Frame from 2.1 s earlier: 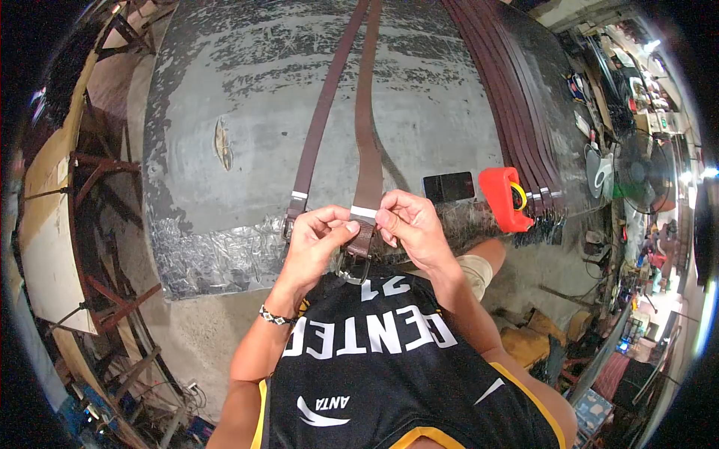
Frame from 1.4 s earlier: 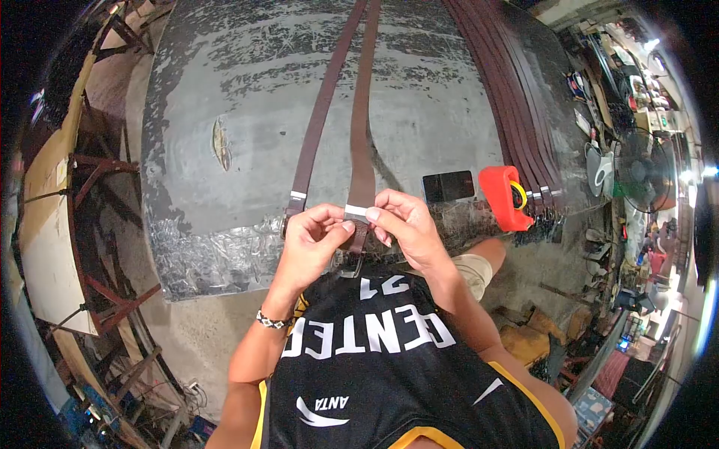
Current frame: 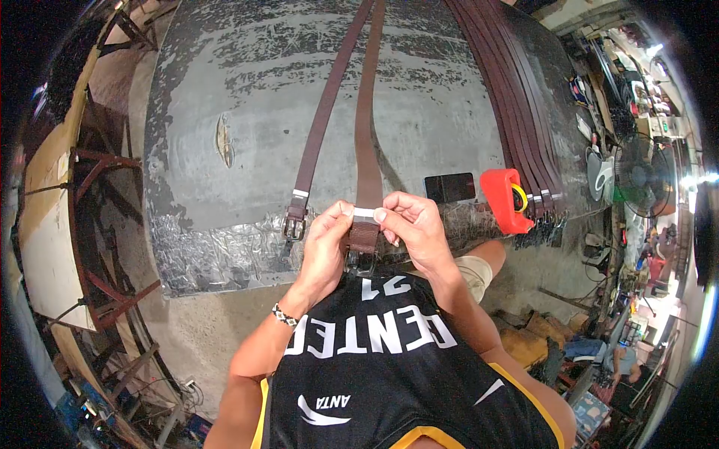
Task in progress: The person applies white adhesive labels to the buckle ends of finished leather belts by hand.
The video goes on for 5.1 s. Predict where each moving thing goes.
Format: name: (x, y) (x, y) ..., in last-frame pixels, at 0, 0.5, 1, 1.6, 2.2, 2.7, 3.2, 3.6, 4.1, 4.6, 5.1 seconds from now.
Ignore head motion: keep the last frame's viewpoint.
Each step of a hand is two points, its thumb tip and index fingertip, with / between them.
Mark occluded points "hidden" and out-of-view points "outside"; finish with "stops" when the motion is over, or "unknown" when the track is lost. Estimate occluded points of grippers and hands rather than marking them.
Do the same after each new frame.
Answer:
left hand: (350, 207)/(362, 218) (358, 215)/(357, 213) (366, 223)/(366, 217) (369, 229)/(369, 223) stops

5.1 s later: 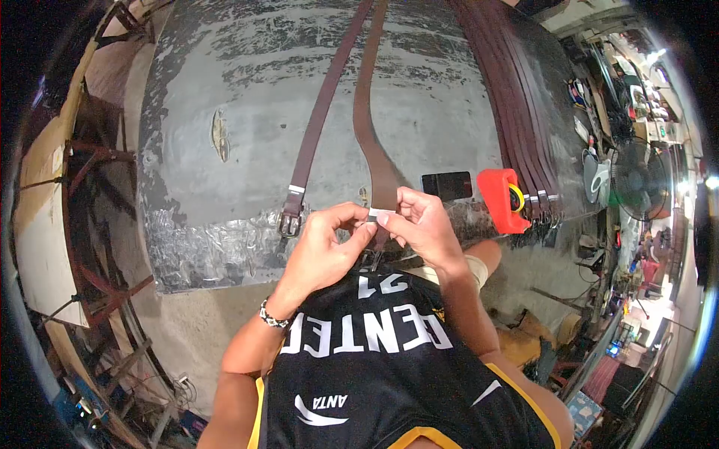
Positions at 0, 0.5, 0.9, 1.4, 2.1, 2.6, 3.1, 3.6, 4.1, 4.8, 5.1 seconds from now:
brown leather belt with buckle: (363, 123) (365, 122) (368, 122) (368, 122) (362, 122) (365, 123) (390, 112) (394, 106) (402, 98) (342, 122) (338, 139)
left hand: (370, 227)/(370, 222) (365, 224)/(369, 223) (366, 226)/(370, 225) (355, 221)/(359, 218) (355, 214)/(360, 211) (369, 211)/(364, 214) (354, 209)/(359, 214) (358, 211)/(373, 206) (352, 198)/(382, 206) (302, 264)/(296, 270) (297, 290)/(290, 296)
right hand: (382, 216)/(378, 212) (381, 213)/(382, 216) (385, 218)/(384, 223) (389, 213)/(384, 218) (380, 213)/(381, 212) (375, 229)/(382, 227) (378, 232)/(383, 230) (383, 227)/(384, 227) (387, 224)/(381, 231) (352, 238)/(348, 245) (352, 239)/(348, 243)

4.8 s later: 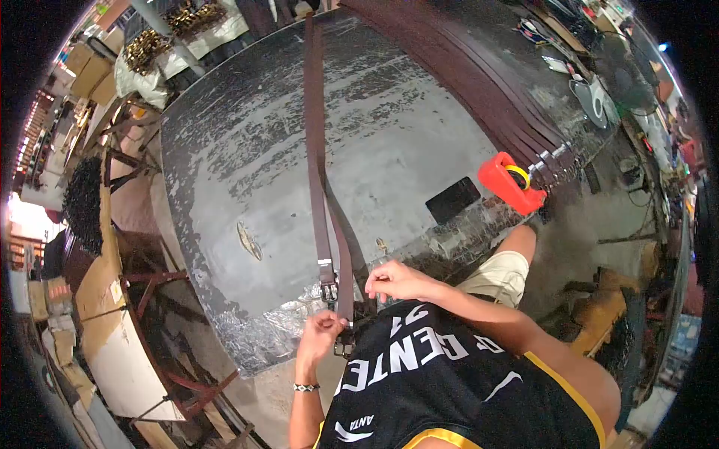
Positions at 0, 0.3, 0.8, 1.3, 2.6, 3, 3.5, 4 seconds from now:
brown leather belt with buckle: (328, 196) (333, 210) (332, 215) (303, 145) (355, 168) (350, 182) (339, 180) (341, 173)
left hand: (343, 320)/(339, 327) (348, 342)/(344, 348) (343, 380)/(347, 375) (324, 352)/(326, 350) (326, 345)/(324, 340) (326, 343)/(325, 342) (333, 344)/(333, 343) (335, 296)/(335, 299)
right hand: (372, 287)/(371, 293) (377, 286)/(376, 290) (336, 288)/(350, 282) (291, 152)/(285, 144) (340, 167)/(345, 157) (374, 214)/(374, 207) (373, 265)/(372, 268) (373, 276)/(373, 279)

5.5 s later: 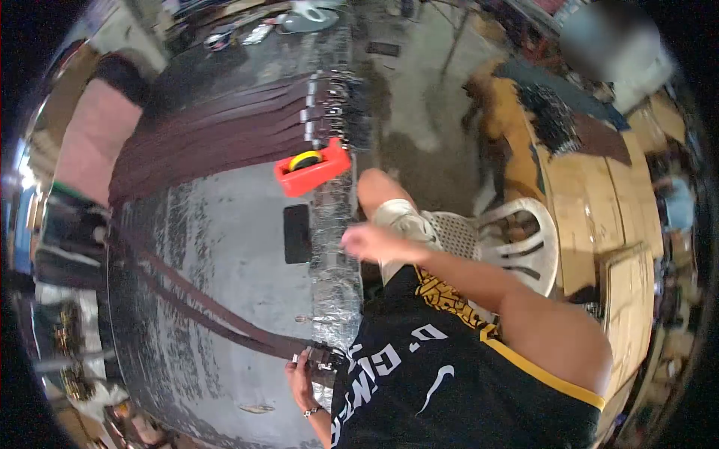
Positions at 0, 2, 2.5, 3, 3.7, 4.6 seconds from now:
brown leather belt with buckle: (219, 314) (192, 294) (187, 256) (186, 211) (186, 200) (217, 68)
brown leather belt with buckle: (208, 322) (179, 306) (175, 252) (179, 191) (179, 185) (213, 109)
white plastic chair: (489, 241) (466, 162) (408, 82) (372, 44) (359, 31) (359, 31)
right hand: (358, 253)/(352, 248) (520, 117)/(519, 125) unknown

